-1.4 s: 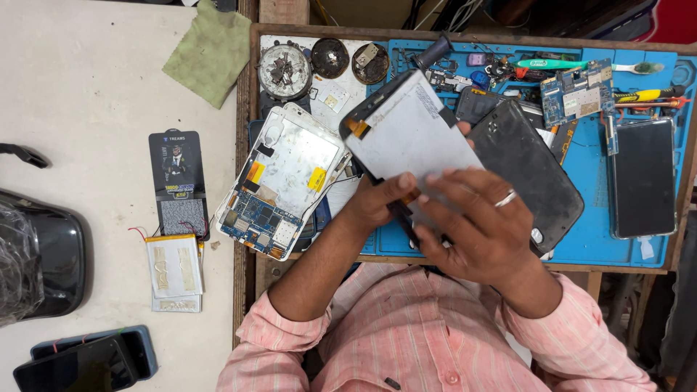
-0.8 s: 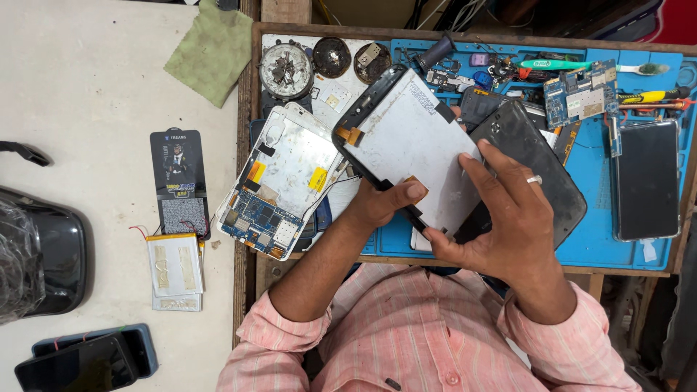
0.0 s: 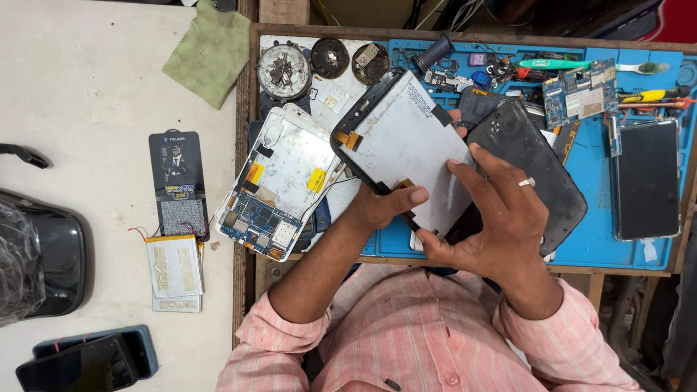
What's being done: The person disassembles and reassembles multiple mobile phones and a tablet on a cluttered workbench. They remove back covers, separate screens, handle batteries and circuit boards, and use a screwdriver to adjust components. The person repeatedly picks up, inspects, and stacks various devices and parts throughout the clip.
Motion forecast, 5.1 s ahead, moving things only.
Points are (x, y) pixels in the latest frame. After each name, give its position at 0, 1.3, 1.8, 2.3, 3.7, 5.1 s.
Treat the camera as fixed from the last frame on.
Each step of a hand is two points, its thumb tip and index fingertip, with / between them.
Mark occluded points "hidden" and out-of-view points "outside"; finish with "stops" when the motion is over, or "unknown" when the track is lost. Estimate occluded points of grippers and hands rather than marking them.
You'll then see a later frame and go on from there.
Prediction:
black-framed touchscreen glass: (399, 150) (398, 142) (382, 155) (443, 142) (503, 150) (526, 161)
white-backed LCD panel: (414, 155) (529, 169) (534, 178) (477, 152) (499, 153) (521, 165)
white tablet chassis with circuit board: (279, 183) (279, 183) (279, 183) (279, 183) (279, 183) (347, 147)
left hand: (425, 196)/(430, 115) (370, 150)/(401, 74) (305, 154)/(414, 91) (435, 141)/(407, 84) (423, 166)/(406, 111) (381, 187)/(296, 101)
right hand: (413, 225)/(456, 164) (540, 210)/(577, 176) (570, 196)/(571, 175) (495, 191)/(506, 164) (541, 179)/(525, 168) (566, 199)/(548, 173)

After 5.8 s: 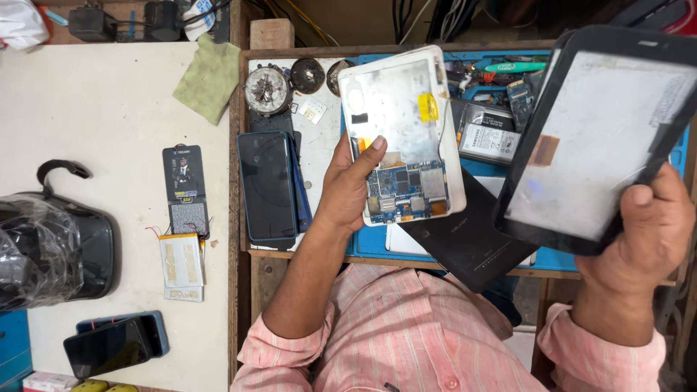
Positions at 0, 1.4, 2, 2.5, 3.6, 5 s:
black-framed touchscreen glass: (604, 142) (328, 127) (354, 141) (349, 138) (368, 149) (353, 172)
white-backed LCD panel: (599, 144) (326, 127) (350, 141) (308, 131) (364, 141) (346, 166)
white tablet chassis with circuit board: (401, 136) (277, 130) (302, 129) (304, 128) (363, 130) (343, 152)
black tablet back cover: (468, 234) (446, 213) (458, 181) (334, 149) (320, 186) (293, 241)
corroded tablet body with circuit board: hidden (410, 191) (434, 193) hidden (372, 161) (361, 180)
left hand: (380, 142)/(381, 117) (318, 146)/(307, 118) (343, 153)/(332, 126) (351, 166)/(337, 123) (366, 197)/(322, 142) (360, 220)/(320, 161)
right hand: (637, 206)/(611, 174) (454, 252)/(500, 196) (503, 198)/(504, 150) (389, 155)/(405, 105) (370, 191)/(363, 160) (376, 195)/(369, 173)

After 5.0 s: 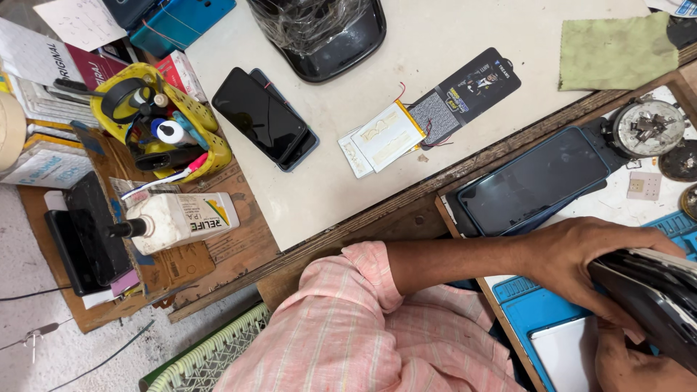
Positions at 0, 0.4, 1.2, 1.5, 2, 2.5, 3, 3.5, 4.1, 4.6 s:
black-framed touchscreen glass: (653, 289) (667, 347) (653, 369) (609, 319) (605, 275) (615, 245) (604, 241) (612, 237) (636, 238) hidden
white-backed LCD panel: (657, 278) (675, 341) (663, 365) (619, 314) (614, 268) (623, 238) (612, 233) (620, 231) (644, 229) hidden
white tablet chassis with circuit board: (664, 264) (686, 334) (683, 349) (646, 303) (630, 258) (635, 226) (623, 222) (634, 220) (653, 211) hidden
black tablet back cover: (643, 314) (634, 360) (621, 383) (581, 336) (575, 291) (588, 259) (580, 257) (588, 254) (613, 259) (668, 253)
corroded tablet body with circuit board: (648, 302) (647, 354) (631, 374) (590, 328) (584, 285) (599, 254) (589, 250) (599, 247) (622, 250) hidden
blue circuit board: outside outside outside outside outside outside outside outside outside (670, 300)
silver tablet: (572, 354) (572, 354) (572, 354) (572, 354) outside outside outside outside stops
left hand: (631, 335)/(682, 264) (609, 325)/(660, 274) (620, 344)/(678, 298) (643, 284)/(649, 279) (627, 272)/(637, 249) (616, 300)/(650, 253) (605, 290)/(631, 268) (616, 290)/(632, 264) (632, 293)/(655, 248) (674, 274)/(664, 224)
right hand: (602, 304)/(629, 290) (594, 314)/(641, 305) (665, 358)/(679, 324) (653, 376)/outside outside outside outside outside outside (672, 381)/outside

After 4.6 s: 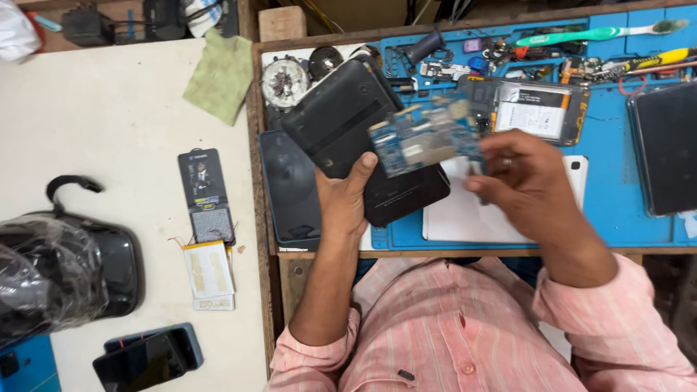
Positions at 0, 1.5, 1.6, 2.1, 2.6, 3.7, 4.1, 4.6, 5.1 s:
white tablet chassis with circuit board: hidden (324, 84) (323, 83) (322, 83) (324, 82) (333, 185) (337, 185) (344, 185) (347, 185)
black tablet back cover: (365, 142) (370, 137) (365, 140) (359, 142) (361, 139) (394, 132) (518, 130) (391, 157) (375, 161)
corroded tablet body with circuit board: hidden hidden hidden hidden hidden (364, 166) (382, 157) (361, 163) (354, 180)
blue circuit board: (425, 135) (377, 130) (373, 131) (370, 135) (367, 136) (409, 127) (517, 133) (392, 159) (373, 159)
left hand: (372, 156)/(349, 126) (376, 151)/(362, 136) (376, 150)/(364, 137) (376, 154)/(356, 131) (376, 151)/(363, 132) (361, 183)/(352, 162) (367, 187)/(356, 166) (377, 189)/(352, 164) (359, 189)/(350, 163)
right hand: (472, 184)/(480, 153) (423, 157)/(437, 147) (420, 156)/(434, 147) (414, 154)/(429, 147) (386, 185)/(412, 110) (418, 209)/(417, 107) (505, 202)/(549, 107) (414, 229)/(422, 127) (389, 229)/(395, 127)

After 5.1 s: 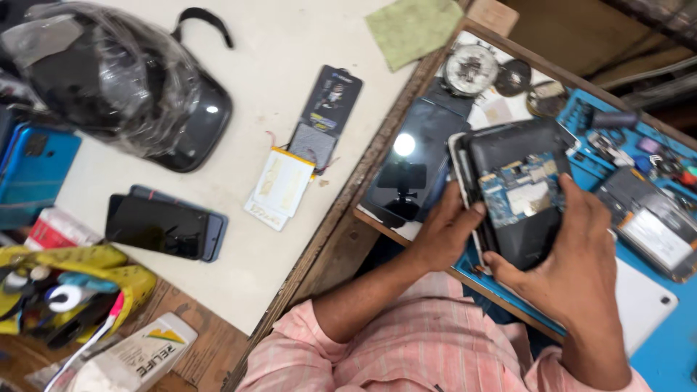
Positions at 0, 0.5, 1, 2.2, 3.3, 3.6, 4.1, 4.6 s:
black-framed touchscreen glass: hidden hidden (503, 201) (506, 197) (499, 183) (498, 183) (505, 194) (525, 194)
white-backed LCD panel: hidden hidden hidden (502, 197) (498, 185) (496, 184) (500, 195) (516, 193)
white tablet chassis with circuit board: (466, 196) (476, 200) (476, 204) (466, 194) (459, 186) (450, 184) (470, 130) (476, 168)
black tablet back cover: (523, 194) (527, 194) (556, 198) hidden (591, 245) (592, 254) (620, 253) (665, 253)
corroded tablet body with circuit board: (481, 196) (493, 198) (532, 195) hidden hidden hidden hidden hidden
blue circuit board: (522, 191) (520, 193) (553, 201) hidden (577, 280) (573, 270) (604, 250) (662, 237)
left hand: (479, 207)/(480, 179) (491, 216)/(481, 190) (491, 217)/(478, 187) (495, 233)/(467, 171) (488, 222)/(463, 168) (473, 215)/(459, 172) (478, 231)/(460, 174) (495, 232)/(482, 179)
right hand: (488, 259)/(570, 178) (498, 253)/(567, 180) (520, 258)/(584, 183) (576, 233)/(653, 157) (516, 260)/(581, 204) (519, 263)/(586, 208) (589, 309)/(684, 261) (473, 263)/(556, 195)

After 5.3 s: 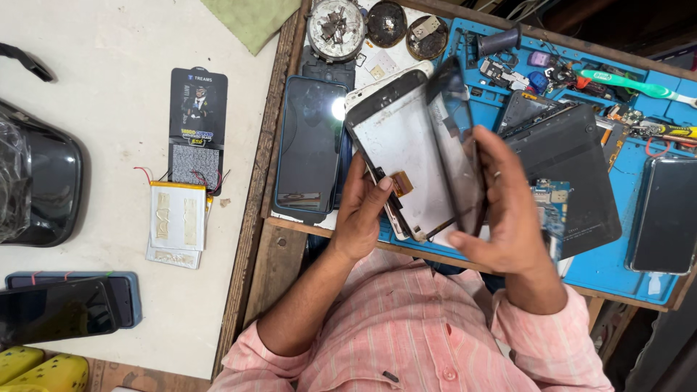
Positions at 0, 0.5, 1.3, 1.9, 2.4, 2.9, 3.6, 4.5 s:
black-framed touchscreen glass: (457, 147) (607, 136) (574, 169) stops
white-backed LCD panel: (412, 158) (416, 150) (422, 148) (447, 136) (600, 146) (585, 156) stops
white tablet chassis with circuit board: (376, 125) (373, 110) (366, 145) (392, 149) (400, 149) (403, 147) (379, 130) (378, 133)
left hand: (386, 180)/(379, 137) (386, 177)/(381, 140) (394, 179)/(379, 142) (392, 175)/(377, 142) (379, 176)/(373, 136) (378, 171)/(381, 140) (371, 178)/(350, 143) (372, 179)/(348, 146)
right hand: (444, 236)/(481, 129) (531, 220)/(627, 130) (430, 239)/(461, 158) (436, 217)/(479, 132) (545, 215)/(614, 167) (473, 223)/(516, 170) (401, 207)/(402, 200) (412, 202)/(408, 186)

